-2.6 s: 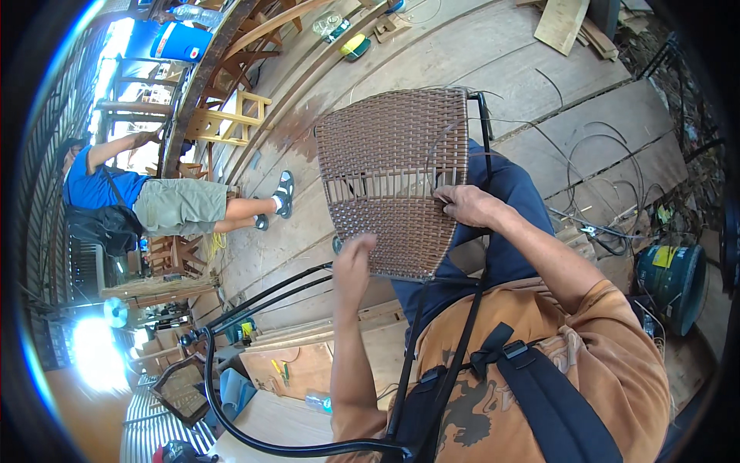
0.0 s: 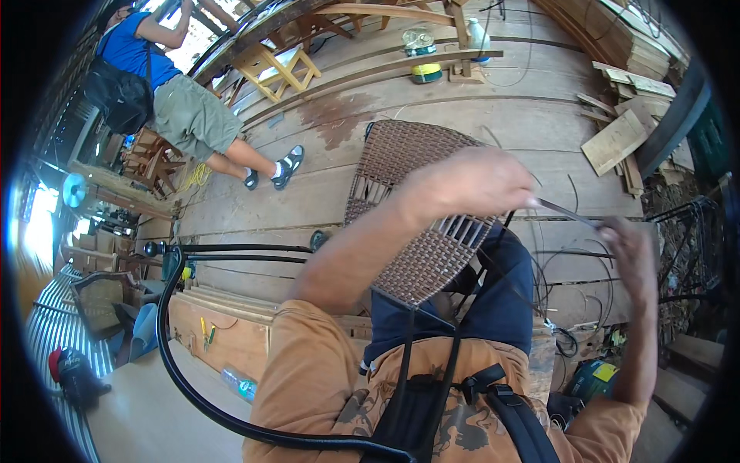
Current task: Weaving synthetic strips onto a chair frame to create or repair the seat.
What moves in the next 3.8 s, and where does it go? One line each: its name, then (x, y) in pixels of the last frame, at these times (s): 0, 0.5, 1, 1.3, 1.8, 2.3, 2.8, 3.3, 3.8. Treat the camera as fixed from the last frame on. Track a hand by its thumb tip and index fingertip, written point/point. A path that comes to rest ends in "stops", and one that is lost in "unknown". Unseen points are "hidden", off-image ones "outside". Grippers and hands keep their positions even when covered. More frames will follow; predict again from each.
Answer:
long brown synthetic weaving strip: (569, 213) (569, 218) (592, 225) (548, 198) (561, 218) (508, 210) (531, 213) (500, 226) (481, 251)
left hand: (530, 202)/(511, 198) (529, 208)/(517, 201) (444, 184)/(436, 182) (506, 189)/(495, 188) (485, 199)/(492, 194) (382, 190)/(367, 203) (462, 201)/(453, 206) (465, 214)/(458, 216) (446, 235)/(442, 235)
right hand: (616, 229)/(613, 225) (609, 216)/(610, 191) (663, 242)/(669, 226) (591, 223)/(589, 208) (624, 228)/(628, 207) (663, 263)/(663, 262) (604, 239)/(604, 243) (530, 254)/(532, 253) (503, 272)/(502, 269)

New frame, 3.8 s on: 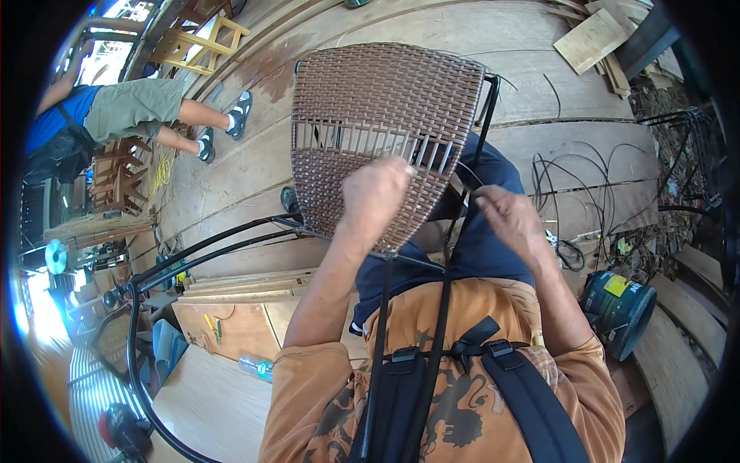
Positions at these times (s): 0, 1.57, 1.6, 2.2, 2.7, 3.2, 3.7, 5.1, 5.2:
long brown synthetic weaving strip: (449, 179) (441, 165) (440, 165) (445, 166) (441, 166) (432, 156) (418, 150) (401, 145) (395, 146)
left hand: (400, 170)/(396, 171) (399, 160)/(398, 144) (401, 166)/(399, 146) (389, 156)/(395, 142) (386, 154)/(374, 153) (370, 150)/(357, 146) (351, 145)/(343, 143) (311, 143)/(304, 145) (309, 143)/(301, 146)
right hand: (480, 199)/(479, 194) (472, 180)/(472, 183) (472, 180)/(472, 183) (479, 180)/(483, 183) (483, 184)/(485, 184) (479, 170)/(482, 168) (472, 159)/(476, 157) (475, 168)/(480, 169) (473, 167)/(478, 167)

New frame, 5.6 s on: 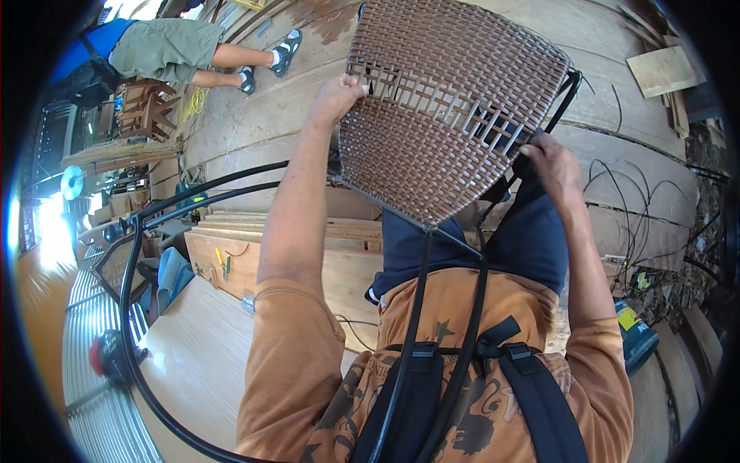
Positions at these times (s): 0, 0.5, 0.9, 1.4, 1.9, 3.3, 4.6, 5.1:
black metal chair with brown woven seat: (444, 119) (444, 119) (444, 119) (444, 119) (440, 124) (437, 80) (449, 71) (433, 62)
long brown synthetic weaving strip: (462, 110) (320, 70) (269, 22) (291, 44) (408, 93) (248, 106) (330, 103) (339, 92)
left hand: (366, 89)/(360, 89) (270, 60)/(267, 64) (171, 45)/(187, 43) (109, 53)/(121, 42) (300, 126)/(304, 113) (294, 200)/(358, 163) (250, 176)/(246, 173) (270, 136)/(273, 135)
right hand: (524, 147)/(534, 148) (495, 106)/(503, 101) (298, 49)/(312, 55) unknown

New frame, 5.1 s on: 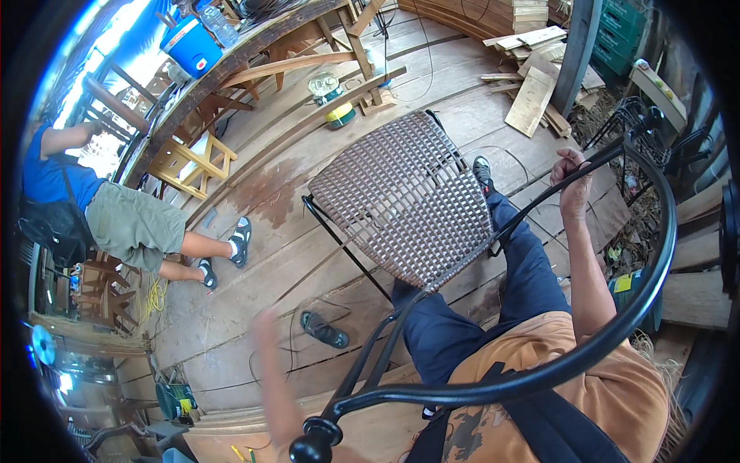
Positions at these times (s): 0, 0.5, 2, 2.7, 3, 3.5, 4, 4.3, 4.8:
black metal chair with brown woven seat: (407, 208) (408, 208) (427, 204) (428, 205) (419, 205) (419, 205) (419, 205) (419, 205) (439, 199)
long brown synthetic weaving strip: (314, 266) (330, 272) (298, 278) (341, 250) (347, 246) (432, 184) (416, 194) (366, 228) (463, 186)
left hand: (265, 321)/(266, 321) (304, 312)/(295, 304) (251, 345)/(251, 344) (318, 268)/(309, 263) (329, 259)/(330, 270) (325, 280)/(323, 293) (282, 298)/(274, 307) (253, 376)/(240, 380) (483, 203)/(476, 200)
right hand: (592, 166)/(559, 151) (590, 166)/(559, 150) (587, 166)/(555, 149) (617, 196)/(575, 189) (499, 156)/(494, 137) (523, 149)/(511, 143) (499, 162)/(495, 157) (469, 186)/(467, 188) (476, 158)/(468, 148)

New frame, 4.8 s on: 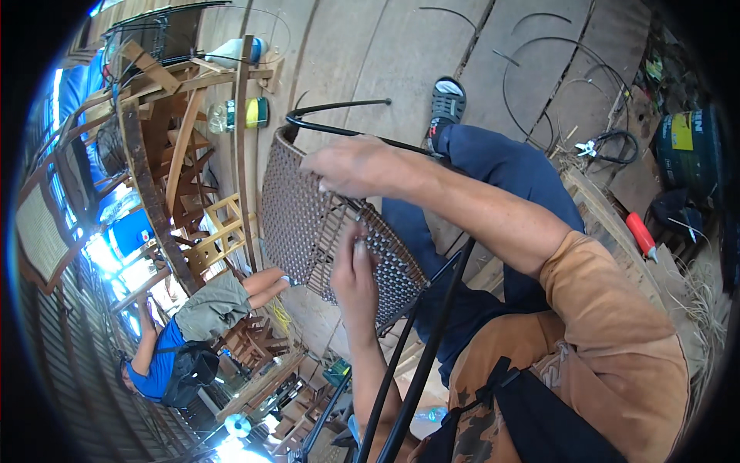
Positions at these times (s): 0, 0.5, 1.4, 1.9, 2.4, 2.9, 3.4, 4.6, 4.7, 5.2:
long brown synthetic weaving strip: (350, 208) (333, 203) (336, 205) (330, 211) (325, 212) (324, 217) (326, 205) (338, 278) (332, 289) (323, 288)
left hand: (368, 246)/(366, 231) (331, 191)/(349, 210) (339, 193)/(352, 196) (315, 202)/(338, 228) (310, 198)/(331, 227) (289, 210)/(310, 238) (295, 204)/(312, 227) (339, 306)/(334, 300) (324, 297)/(322, 287) (327, 321)/(332, 321)
right hand: (330, 177)/(316, 164) (363, 206)/(363, 218) (357, 212)/(353, 228) (351, 215)/(346, 227) (354, 218)/(347, 230) (353, 217)/(349, 232) (360, 200)/(364, 203) (386, 146)/(383, 142) (384, 151)/(378, 148) (382, 168)/(370, 162)

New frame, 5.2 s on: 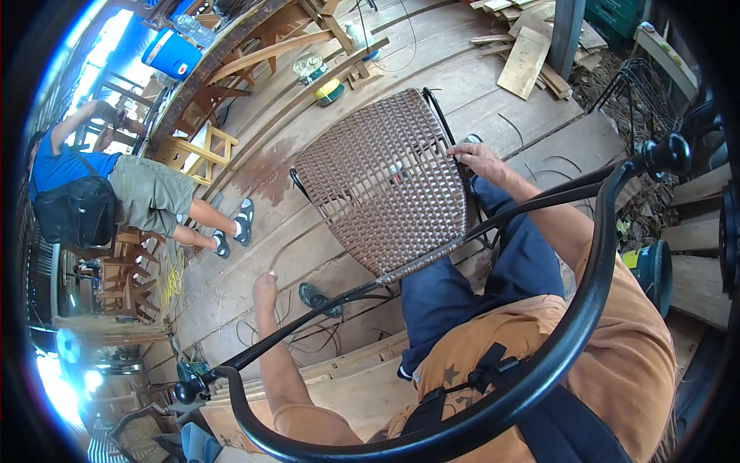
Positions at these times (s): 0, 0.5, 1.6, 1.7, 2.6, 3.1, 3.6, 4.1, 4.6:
black metal chair with brown woven seat: (388, 192) (388, 192) (388, 192) (388, 192) (388, 192) (388, 192) (396, 180) (359, 137) (340, 107)
long brown synthetic weaving strip: (298, 236) (323, 225) (324, 234) (329, 228) (370, 183) (393, 170) (388, 179) stops
left hand: (271, 272)/(272, 279) (313, 248)/(317, 259) (298, 234)/(303, 248) (305, 234)/(307, 250) (373, 199)/(391, 189) (351, 205)/(357, 202) (219, 309)/(251, 311) (186, 273)/(217, 273) (221, 257)/(267, 228)
right hand: (455, 157)/(446, 151) (458, 152)/(456, 156) (443, 155)/(442, 151) (445, 154)/(443, 145) (427, 172)/(413, 174) (460, 149)/(451, 150) (552, 177)/(519, 184) (437, 9)/(423, 48) outside

